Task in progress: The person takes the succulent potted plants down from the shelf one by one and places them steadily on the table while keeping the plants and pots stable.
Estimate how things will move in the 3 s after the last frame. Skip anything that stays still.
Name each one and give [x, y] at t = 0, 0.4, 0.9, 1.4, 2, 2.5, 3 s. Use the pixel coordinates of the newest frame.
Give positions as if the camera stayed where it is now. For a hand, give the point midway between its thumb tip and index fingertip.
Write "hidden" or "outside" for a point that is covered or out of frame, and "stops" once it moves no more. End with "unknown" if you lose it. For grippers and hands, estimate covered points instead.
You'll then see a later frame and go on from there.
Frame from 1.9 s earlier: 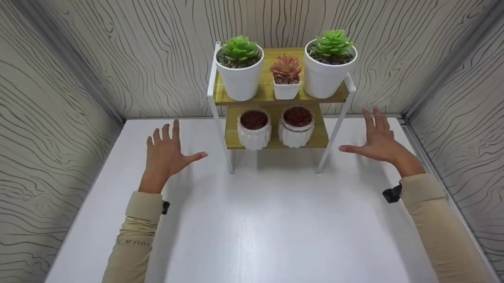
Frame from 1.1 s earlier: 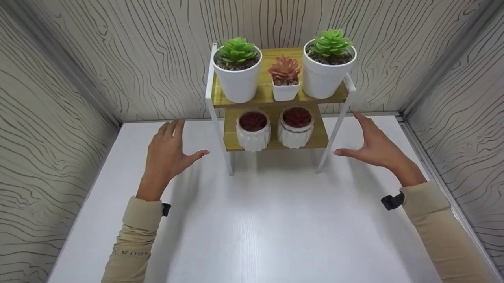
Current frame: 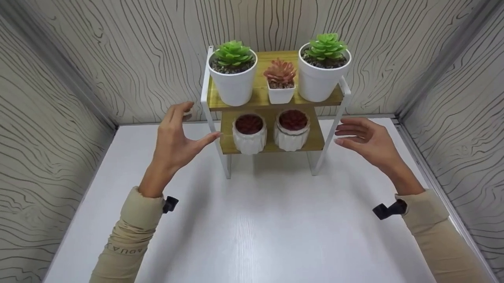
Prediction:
left hand: [213, 126] [213, 111] [213, 92] [221, 82] [235, 73] [242, 73] [247, 76]
right hand: [345, 138] [342, 139] [342, 135] [341, 133] [340, 131] [340, 127] [342, 126]

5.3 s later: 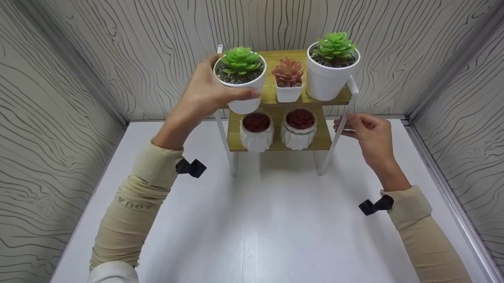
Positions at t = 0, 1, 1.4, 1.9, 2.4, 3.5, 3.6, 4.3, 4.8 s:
green succulent in round white pot: [241, 79] [247, 102] [245, 113] [231, 123] [227, 136] [216, 152] [213, 152] [204, 159] [197, 160]
left hand: [250, 83] [258, 111] [257, 121] [243, 130] [238, 145] [227, 161] [224, 161] [216, 167] [206, 167]

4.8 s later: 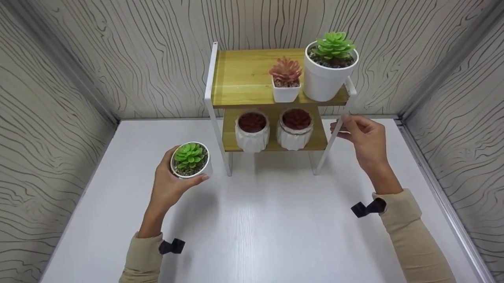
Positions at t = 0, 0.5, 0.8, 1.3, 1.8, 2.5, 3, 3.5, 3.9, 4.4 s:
left hand: [201, 168] [195, 162] [197, 161] stops

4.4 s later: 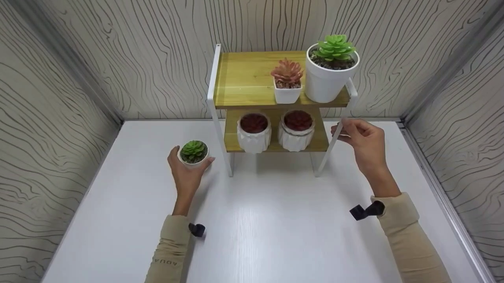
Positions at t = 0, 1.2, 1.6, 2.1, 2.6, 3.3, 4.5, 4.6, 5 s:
left hand: [201, 158] [211, 154] [213, 154] [217, 150] [225, 148] [244, 131] [264, 91] [265, 91] [272, 93]

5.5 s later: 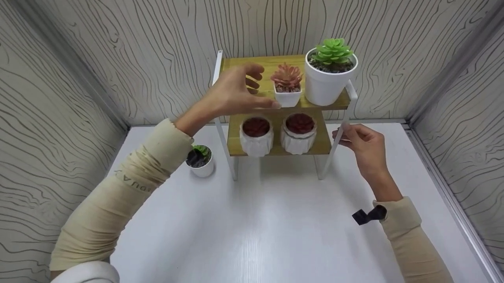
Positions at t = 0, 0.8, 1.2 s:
left hand: [277, 96] [289, 102] [292, 104]

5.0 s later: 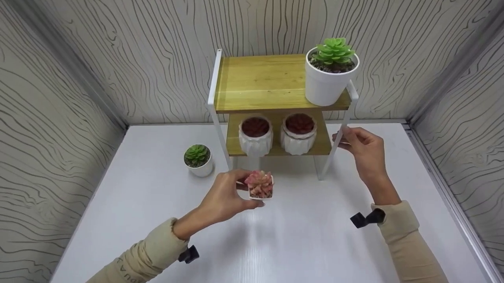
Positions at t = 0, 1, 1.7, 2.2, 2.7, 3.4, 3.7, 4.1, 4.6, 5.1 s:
pink succulent in small square white pot: [260, 186] [225, 179] [206, 177] [187, 180] [176, 180] [173, 181] [176, 180] [178, 180] stops
left hand: [268, 197] [235, 189] [216, 186] [198, 188] [187, 189] [183, 190] [186, 189] [188, 189] stops

